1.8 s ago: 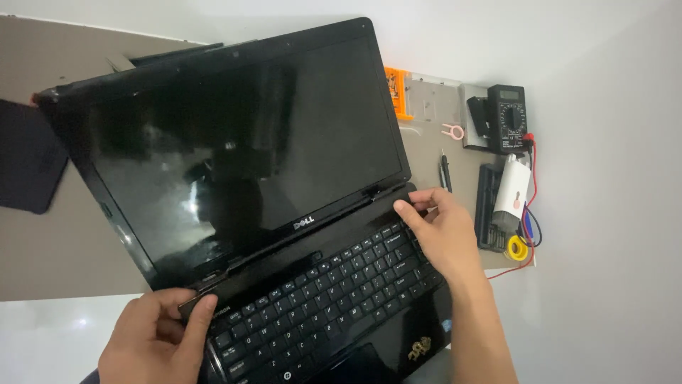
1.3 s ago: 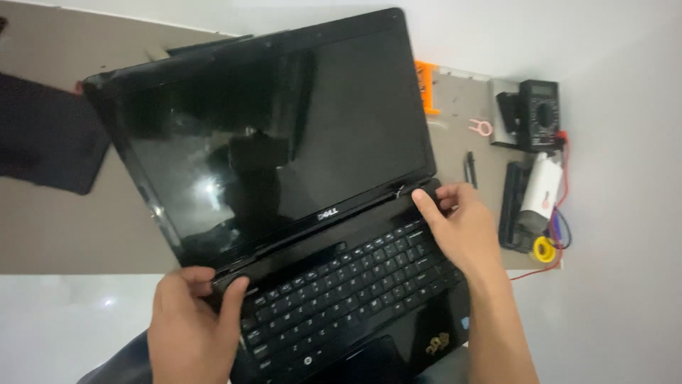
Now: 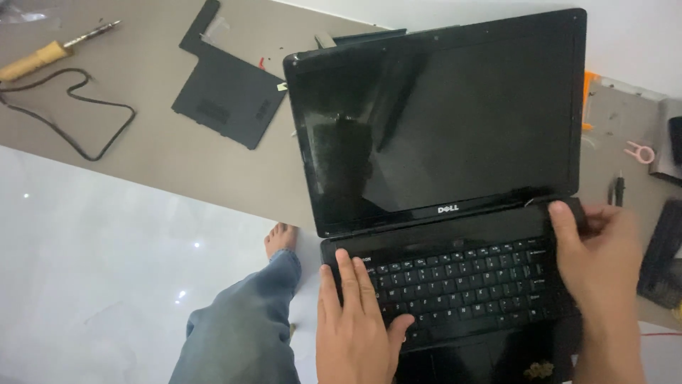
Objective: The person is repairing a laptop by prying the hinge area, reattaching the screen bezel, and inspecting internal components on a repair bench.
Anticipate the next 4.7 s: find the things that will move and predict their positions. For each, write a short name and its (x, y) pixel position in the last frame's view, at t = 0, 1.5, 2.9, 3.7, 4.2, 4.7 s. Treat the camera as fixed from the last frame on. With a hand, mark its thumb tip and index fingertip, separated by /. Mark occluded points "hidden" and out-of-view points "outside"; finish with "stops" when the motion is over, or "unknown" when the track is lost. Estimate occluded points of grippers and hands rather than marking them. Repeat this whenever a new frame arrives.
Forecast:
left hand: (412, 317)/(357, 260) (346, 304)/(323, 275) (332, 248)/(339, 268) (342, 241)/(343, 259) (355, 238)/(348, 248) (362, 231)/(351, 247)
right hand: (561, 206)/(587, 212) (588, 182)/(578, 210) (561, 191)/(572, 214) (544, 204)/(574, 200) stops

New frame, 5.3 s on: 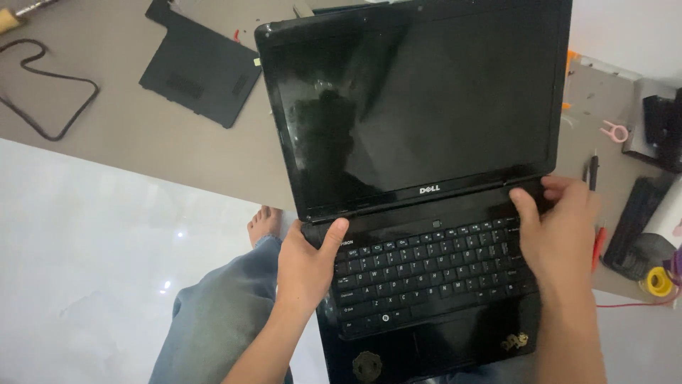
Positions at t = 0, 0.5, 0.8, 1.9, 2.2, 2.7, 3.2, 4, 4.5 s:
black Dell laptop: (424, 196) (404, 184) (403, 181) (416, 189) (418, 193) (420, 193) (416, 196) (419, 200) (423, 190)
left hand: (343, 220)/(326, 231) (337, 220)/(288, 238) (346, 212)/(289, 228) (474, 304)/(461, 228) (485, 298)/(467, 223) (480, 290)/(470, 226) (485, 296)/(472, 228) (325, 136)/(307, 137) (302, 107)/(298, 104)
right hand: (520, 195)/(547, 183) (526, 200)/(561, 196) (526, 198)/(566, 193) (493, 209)/(549, 180) (494, 212)/(524, 176) (488, 219)/(524, 184) (481, 243)/(510, 209) (468, 239)/(487, 204) (468, 221)/(489, 186)

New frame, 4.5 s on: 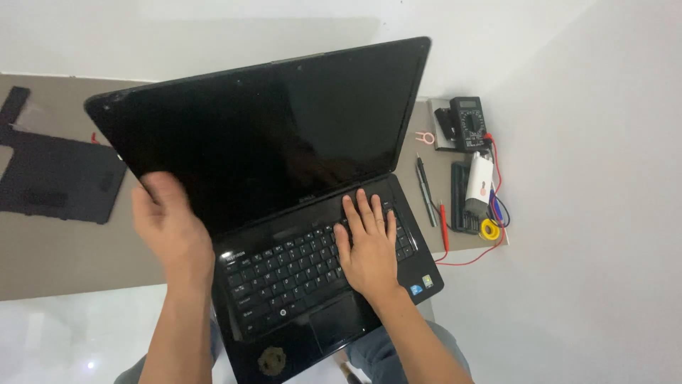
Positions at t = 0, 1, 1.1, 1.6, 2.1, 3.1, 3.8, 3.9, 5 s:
black Dell laptop: (290, 213) (331, 262) (336, 264) (344, 274) (329, 279) (332, 250) (293, 253) (286, 259) (309, 208)
left hand: (162, 178)/(164, 176) (198, 259)/(199, 279) (200, 271)/(190, 267) (205, 276)/(203, 271) (207, 286)/(212, 300) (347, 284)/(349, 253) (313, 250)/(287, 241) (300, 270)/(281, 260) (321, 248)/(333, 275)
right hand: (336, 227)/(345, 197) (374, 251)/(375, 243) (380, 258)/(380, 251) (417, 287)/(407, 283) (467, 249)/(426, 258) (486, 257)/(451, 269) (385, 260)/(344, 286) (389, 259)/(355, 281) (369, 206)/(372, 199)

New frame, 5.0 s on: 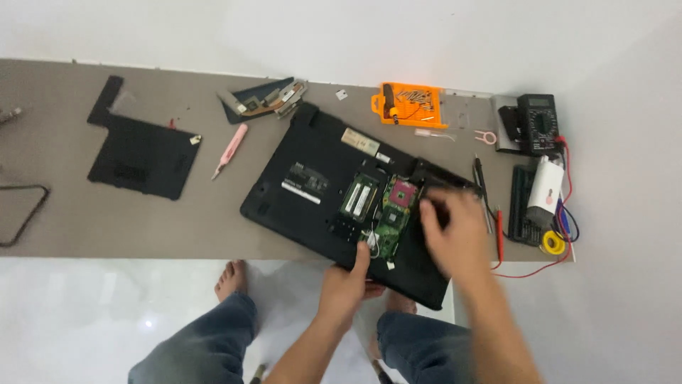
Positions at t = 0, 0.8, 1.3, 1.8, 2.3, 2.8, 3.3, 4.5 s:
black Dell laptop: (357, 203) (356, 188) stops
left hand: (367, 244)/(376, 273) (363, 241)/(360, 238) (358, 216)/(359, 195) (354, 221)/(362, 210) (350, 219)/(360, 212) (354, 222)/(366, 221) (354, 224)/(364, 223) (362, 227)/(374, 218)
right hand: (421, 207)/(423, 199) (377, 216)/(371, 215) (375, 239)/(370, 230) (367, 234)/(368, 234) (381, 228)/(385, 229) (399, 230)/(387, 217) (377, 230)/(370, 220) (379, 234)/(371, 228)

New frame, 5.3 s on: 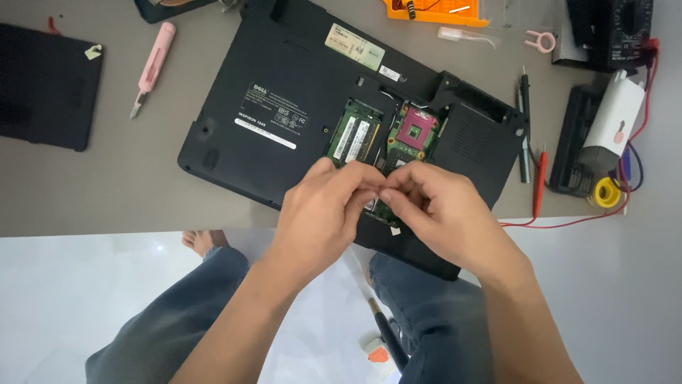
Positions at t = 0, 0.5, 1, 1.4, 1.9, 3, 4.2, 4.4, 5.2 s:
left hand: (371, 193)/(380, 189) (350, 199)/(351, 195) (345, 204)/(350, 204) (341, 204)/(346, 201) (342, 202)/(350, 201) (341, 204)/(347, 207) (340, 180)/(339, 163) (180, 59)/(190, 44) (388, 55)/(374, 50)
right hand: (391, 197)/(385, 192) (394, 203)/(392, 205) (381, 205)/(376, 206) (367, 198)/(361, 198) (376, 208)/(362, 190) (379, 199)/(373, 192) (368, 201)/(378, 194) (372, 203)/(382, 198) (368, 203)/(376, 196)

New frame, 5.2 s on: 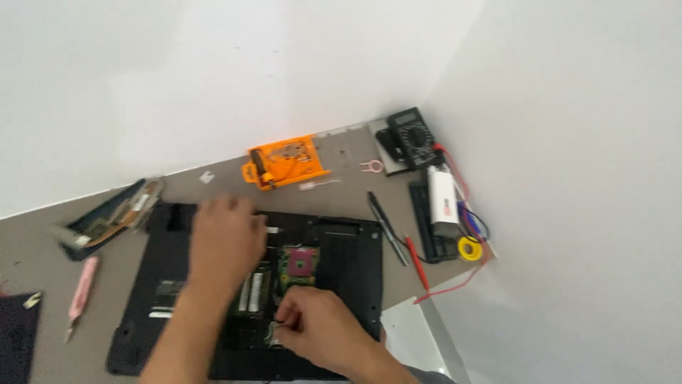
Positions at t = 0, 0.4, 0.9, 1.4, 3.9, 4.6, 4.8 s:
black Dell laptop: (254, 293) (254, 293) (254, 293) (254, 293) (232, 305) (222, 292) (92, 245)
left hand: (261, 218)/(251, 218) (362, 205)/(355, 207) (137, 312)/(142, 314) (57, 354)/outside (142, 334)/(110, 379) (67, 324)/(92, 305) outside
right hand: (277, 331)/(282, 322) (284, 330)/(293, 326) (286, 327)/(290, 323) (300, 301)/(307, 302) (326, 273)/(354, 262) (371, 227)/(394, 231) (364, 138)/(387, 138)

